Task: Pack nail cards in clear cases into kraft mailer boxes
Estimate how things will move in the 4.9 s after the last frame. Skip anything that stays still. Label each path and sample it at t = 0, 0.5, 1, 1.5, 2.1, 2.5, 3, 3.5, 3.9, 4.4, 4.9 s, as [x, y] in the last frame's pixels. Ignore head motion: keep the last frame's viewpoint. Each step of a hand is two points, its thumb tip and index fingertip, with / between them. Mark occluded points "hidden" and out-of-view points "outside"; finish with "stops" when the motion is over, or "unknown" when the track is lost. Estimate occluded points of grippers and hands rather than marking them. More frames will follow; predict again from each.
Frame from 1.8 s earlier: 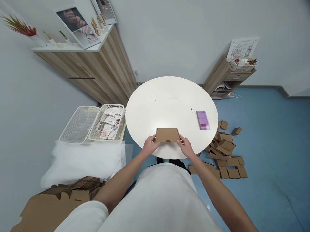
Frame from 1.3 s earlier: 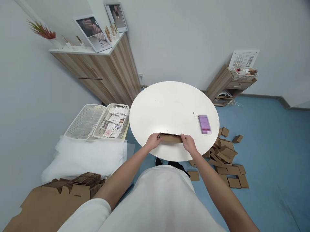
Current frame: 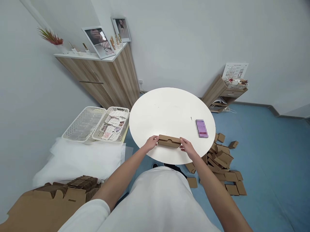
folded kraft mailer box: [170, 141] [170, 140] [173, 140] [173, 144] [169, 148] [167, 150] [194, 159] [232, 154] [224, 155] [224, 155] hidden
left hand: [159, 137]/[159, 139] [159, 140]/[160, 139] [161, 149]/[162, 142] [166, 151]/[162, 146] [164, 145]/[161, 140] [172, 139]/[168, 140] [219, 145]/[209, 142] [251, 156]/[243, 148] [216, 151]/[212, 147] [165, 144]/[164, 141] [146, 152]/[144, 150]
right hand: [181, 140]/[180, 138] [179, 143]/[180, 139] [177, 150]/[180, 143] [179, 148]/[184, 144] [184, 145]/[185, 142] [189, 144]/[186, 141] [232, 153]/[228, 151] [254, 164]/[261, 166] [227, 153]/[227, 151] [177, 142]/[175, 139] [156, 147]/[154, 145]

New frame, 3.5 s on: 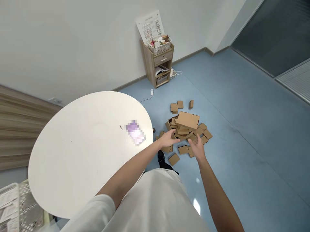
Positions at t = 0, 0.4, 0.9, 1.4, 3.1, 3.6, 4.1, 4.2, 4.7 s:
folded kraft mailer box: [187, 121] [182, 125] stops
left hand: [180, 141]/[176, 130] [146, 163]/[146, 154] [78, 210]/[81, 199] outside unknown
right hand: [189, 142]/[197, 135] [160, 153]/[165, 143] [89, 198]/[94, 186] [63, 227]/[69, 216] outside outside outside outside outside

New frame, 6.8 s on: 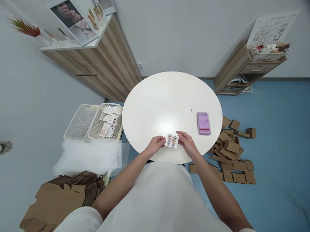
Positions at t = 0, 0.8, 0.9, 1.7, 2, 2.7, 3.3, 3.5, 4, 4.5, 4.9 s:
white press-on nail card: [171, 140] [176, 142] [176, 143] [153, 139] [137, 133] [132, 130] [130, 126] [130, 123] stops
left hand: [167, 141]/[167, 142] [170, 151]/[169, 133] [169, 152]/[170, 133] [148, 145]/[150, 131] [131, 140]/[133, 130] [127, 138]/[128, 129] [128, 134]/[127, 125] [127, 131]/[126, 123] [127, 131]/[126, 122] [126, 131]/[126, 123] [118, 131]/[117, 121]
right hand: [179, 136]/[176, 134] [181, 144]/[182, 138] [180, 144]/[181, 138] [157, 145]/[159, 133] [140, 139]/[142, 129] [134, 135]/[135, 125] [129, 131]/[134, 124] [128, 129]/[134, 121] [128, 128]/[134, 121] [127, 131]/[133, 121] [128, 136]/[130, 124]

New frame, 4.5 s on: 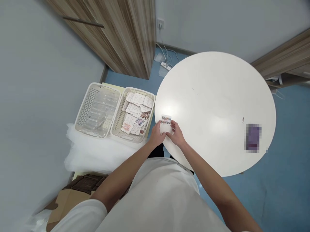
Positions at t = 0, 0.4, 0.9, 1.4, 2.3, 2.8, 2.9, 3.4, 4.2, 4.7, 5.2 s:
clear hinged plastic case: hidden hidden hidden hidden hidden [98, 133] [98, 132] [100, 134] [91, 149] [121, 195] [184, 209]
left hand: [164, 133]/[161, 121] [166, 140]/[161, 125] [168, 168]/[158, 152] [140, 192]/[127, 176] [86, 176]/[80, 163] [96, 145]/[92, 135] [95, 145]/[91, 135] [95, 144]/[90, 135] [88, 152]/[88, 145] [113, 199]/[114, 182] [182, 214]/[176, 188]
right hand: [167, 133]/[171, 121] [182, 151]/[183, 132] [196, 173]/[193, 154] [166, 188]/[161, 168] [111, 155]/[107, 145] [100, 135]/[102, 134] [99, 136]/[103, 133] [102, 134]/[105, 132] [93, 147]/[92, 143] [128, 197]/[121, 184] [195, 215]/[190, 192]

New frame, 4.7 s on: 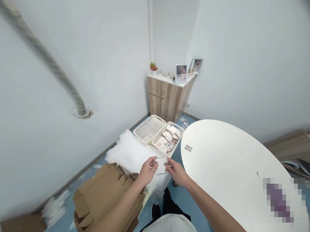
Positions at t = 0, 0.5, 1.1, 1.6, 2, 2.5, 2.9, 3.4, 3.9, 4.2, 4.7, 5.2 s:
clear hinged plastic case: [162, 166] [206, 188] [247, 186] [255, 179] [266, 187] [270, 199] [274, 204] [278, 209] [276, 205] [275, 207] [274, 193] [271, 195]
left hand: [158, 163]/[158, 158] [204, 183]/[200, 171] [250, 185]/[244, 176] [256, 178]/[248, 169] [263, 186]/[261, 181] [268, 201]/[259, 184] [273, 217]/[264, 187] [279, 223]/[270, 192] [277, 220]/[266, 188] [276, 222]/[263, 191] [262, 201]/[256, 181] [253, 189]/[249, 179]
right hand: [167, 166]/[164, 159] [215, 197]/[210, 179] [258, 196]/[250, 180] [268, 189]/[265, 175] [280, 199]/[274, 193] [275, 216]/[274, 195] [279, 219]/[277, 199] [279, 223]/[282, 205] [276, 221]/[279, 202] [277, 221]/[278, 204] [290, 198]/[276, 193] [297, 211]/[286, 198]

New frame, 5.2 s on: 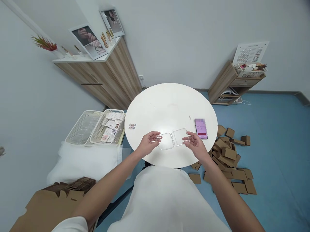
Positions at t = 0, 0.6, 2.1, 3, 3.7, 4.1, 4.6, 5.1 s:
white press-on nail card: [132, 126] [132, 126] [132, 126] [132, 126] [133, 127] [132, 128] [146, 136] [168, 146]
left hand: [159, 142]/[160, 135] [165, 135]/[167, 125] [169, 143]/[169, 137] [129, 135]/[131, 129] [129, 130]/[132, 126] [130, 133]/[133, 124] [143, 142]/[146, 131] [165, 152]/[167, 141]
right hand: [186, 142]/[186, 133] [177, 141]/[174, 137] [175, 141]/[176, 133] [146, 134]/[145, 131] [135, 132]/[136, 125] [136, 131]/[135, 125] [150, 142]/[147, 130] [173, 151]/[170, 141]

